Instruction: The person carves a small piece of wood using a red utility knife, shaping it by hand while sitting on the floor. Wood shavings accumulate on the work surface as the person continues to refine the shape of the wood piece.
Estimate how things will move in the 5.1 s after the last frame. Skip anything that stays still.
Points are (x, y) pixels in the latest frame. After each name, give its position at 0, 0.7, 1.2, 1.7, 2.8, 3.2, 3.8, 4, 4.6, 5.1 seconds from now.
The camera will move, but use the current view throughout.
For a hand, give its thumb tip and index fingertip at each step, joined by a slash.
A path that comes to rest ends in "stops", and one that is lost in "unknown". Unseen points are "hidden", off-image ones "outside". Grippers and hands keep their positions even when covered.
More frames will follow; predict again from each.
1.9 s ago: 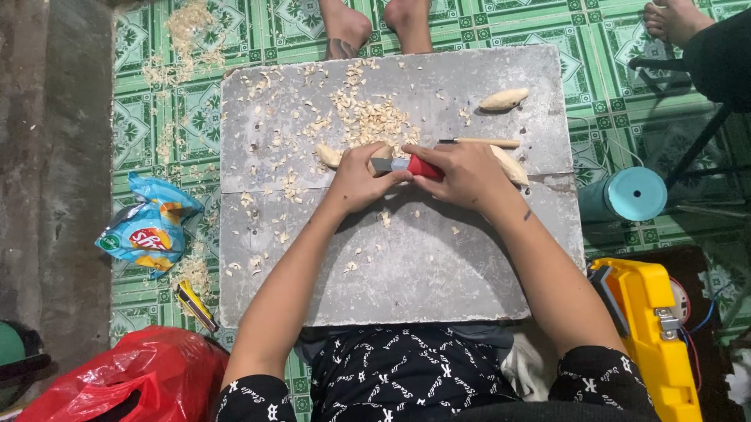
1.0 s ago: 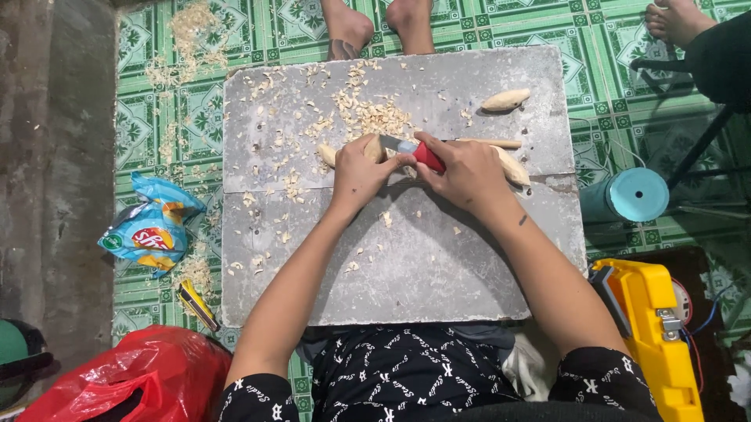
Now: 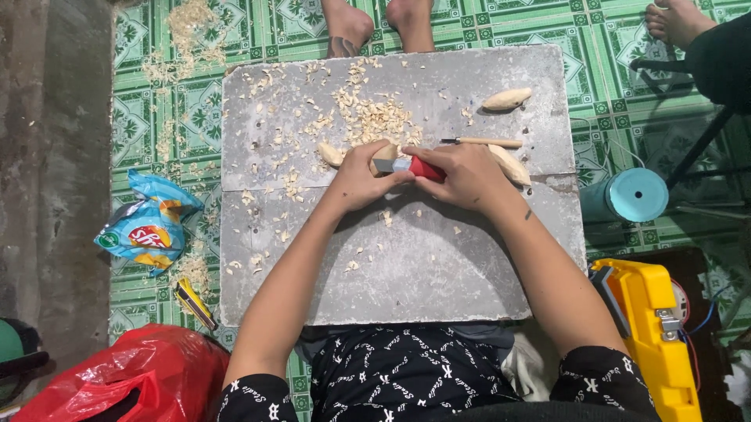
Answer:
red utility knife: (418, 168) (422, 154) (431, 138) (438, 136) (433, 137) (430, 142) (420, 161) stops
left hand: (414, 176)/(392, 170) (414, 159)/(379, 168) (409, 150)/(392, 163) (410, 164)/(405, 164) (410, 155)/(402, 154) (411, 155)/(399, 141) (417, 163)/(403, 155) (418, 167)/(405, 160) (419, 176)/(403, 172) (416, 178)/(391, 174)
right hand: (415, 181)/(405, 153) (420, 168)/(416, 139) (425, 150)/(425, 122) (429, 144)/(432, 125) (427, 149)/(429, 129) (424, 153)/(424, 131) (415, 175)/(409, 149) (416, 176)/(409, 149) stops

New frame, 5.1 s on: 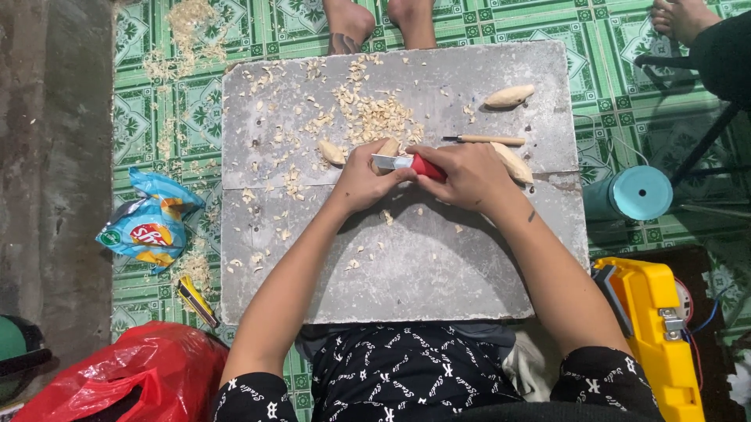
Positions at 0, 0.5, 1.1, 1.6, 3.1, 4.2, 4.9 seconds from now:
red utility knife: (419, 164) (420, 159) (424, 154) (426, 151) (424, 154) (446, 149) (504, 117)
small carved wood piece: (386, 154) (382, 153) (380, 152) (378, 150) (379, 155) (403, 160) (389, 153)
left hand: (417, 175)/(391, 172) (416, 167)/(389, 168) (422, 161)/(389, 168) (418, 158)/(387, 167) (415, 154)/(392, 167) (427, 175)/(421, 167) (410, 160)/(402, 159)
right hand: (416, 179)/(409, 152) (417, 175)/(416, 149) (423, 171)/(424, 145) (422, 168)/(425, 140) (419, 166)/(417, 139) (424, 152)/(432, 152) (465, 107)/(469, 110)

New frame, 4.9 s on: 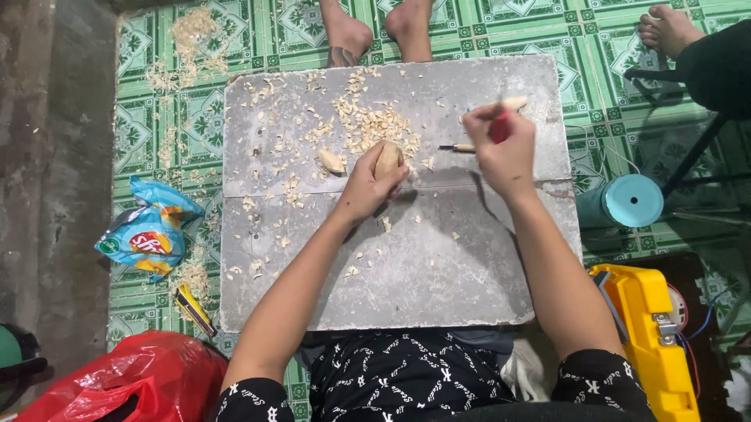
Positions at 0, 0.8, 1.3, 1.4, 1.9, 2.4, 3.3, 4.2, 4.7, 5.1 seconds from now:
red utility knife: (500, 127) (458, 137) (435, 152) (435, 151) (427, 171) (426, 173) (425, 176) (426, 173) (427, 168) (428, 165)
left hand: (409, 167)/(401, 166) (409, 170)/(407, 163) (409, 174)/(407, 170) (409, 172)/(405, 169) (419, 182)/(408, 179) (418, 183)/(405, 184) (420, 186)/(406, 186) (422, 183)/(402, 190) (422, 173)/(396, 183) (424, 172)/(395, 184)
right hand: (462, 117)/(466, 120) (451, 147)/(456, 140) (426, 163)/(430, 143) (429, 162)/(434, 146) (423, 183)/(426, 166) (423, 185)/(425, 167) (421, 188)/(423, 169) (428, 185)/(427, 166) (428, 182)/(430, 162) (430, 180)/(433, 158)

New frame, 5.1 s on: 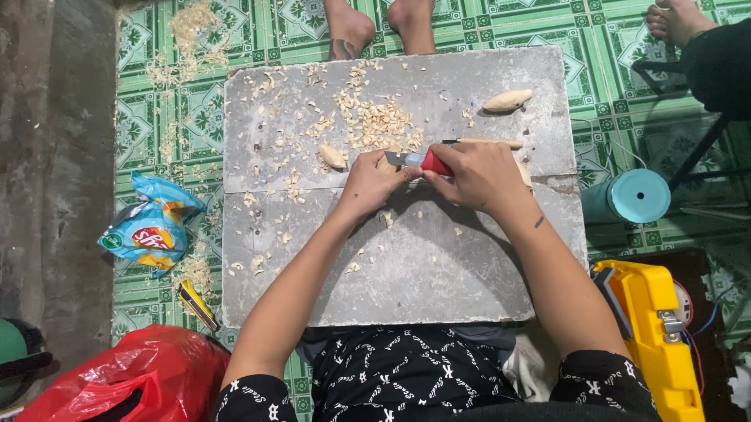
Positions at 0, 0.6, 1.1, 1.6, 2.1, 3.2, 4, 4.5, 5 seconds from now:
red utility knife: (429, 161) (429, 159) (429, 164) (429, 162) (434, 157) (457, 138) (467, 129) (458, 142) (435, 156)
small carved wood piece: (387, 164) (386, 163) (389, 167) (394, 165) (403, 170) (407, 165) (400, 168) stops
left hand: (425, 168)/(396, 180) (423, 163)/(395, 174) (422, 168)/(403, 177) (423, 173)/(409, 174) (430, 185)/(427, 169) (430, 176)/(422, 170) stops
right hand: (431, 176)/(435, 154) (429, 172)/(432, 153) (424, 172)/(428, 175) (431, 156)/(440, 181) (420, 165)/(420, 149) (422, 148)/(422, 150) (449, 139)/(463, 139) (433, 153)/(436, 136) (429, 167)/(432, 158)

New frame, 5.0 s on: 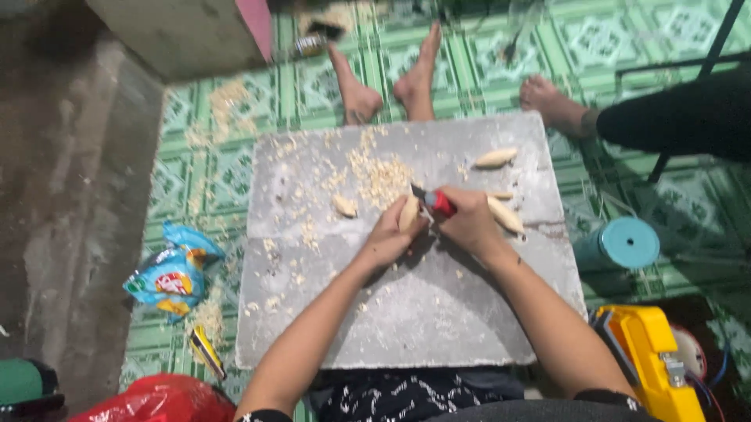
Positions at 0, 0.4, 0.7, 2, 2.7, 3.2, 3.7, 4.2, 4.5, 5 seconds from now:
red utility knife: (438, 202) (436, 208) (440, 201) (443, 187) (426, 212) (426, 212) (427, 207) (429, 200) (428, 199) (432, 206)
small carved wood piece: (408, 213) (415, 221) (416, 215) (395, 202) (399, 201) (397, 206) (393, 203) (390, 202) (390, 201) (395, 206)
left hand: (429, 218)/(424, 212) (425, 228)/(423, 218) (429, 226)/(430, 213) (416, 203)/(411, 199) (428, 217)/(414, 215) (429, 222)/(403, 225) (429, 217)/(402, 222) (429, 209)/(398, 217) (426, 205)/(399, 212) (426, 209)/(407, 216)
right hand: (433, 212)/(435, 204) (425, 220)/(429, 204) (426, 214)/(431, 197) (436, 197)/(441, 183) (424, 224)/(425, 209) (428, 229)/(430, 211) (430, 224)/(432, 206) (429, 216)/(434, 199) (430, 216)/(433, 198) (426, 218)/(430, 213)

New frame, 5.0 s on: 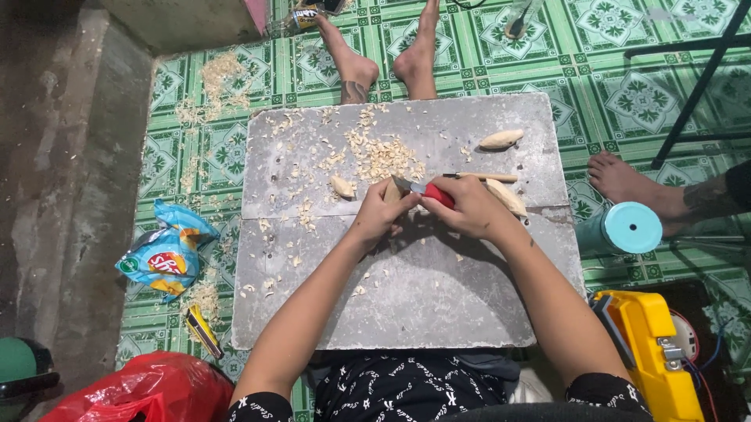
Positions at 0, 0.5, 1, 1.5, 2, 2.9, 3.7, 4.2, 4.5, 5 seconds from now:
red utility knife: (431, 191) (445, 187) (442, 181) (443, 179) (448, 172) (426, 188) (425, 199) (426, 195) (425, 190) (426, 187)
left hand: (425, 194)/(405, 202) (420, 192)/(406, 197) (423, 204)/(418, 195) (425, 199)/(418, 191) (416, 190)/(408, 191) (411, 195)/(408, 196) (422, 211)/(409, 215) (423, 202)/(397, 209) (424, 193)/(397, 205) (420, 191)/(392, 202)
right hand: (425, 203)/(429, 199) (423, 198)/(430, 196) (423, 192)/(426, 186) (424, 192)/(430, 186) (441, 187)/(442, 171) (423, 202)/(428, 190) (425, 212)/(427, 199) (425, 209)/(428, 193) (427, 206)/(431, 189) (427, 202)/(433, 182)

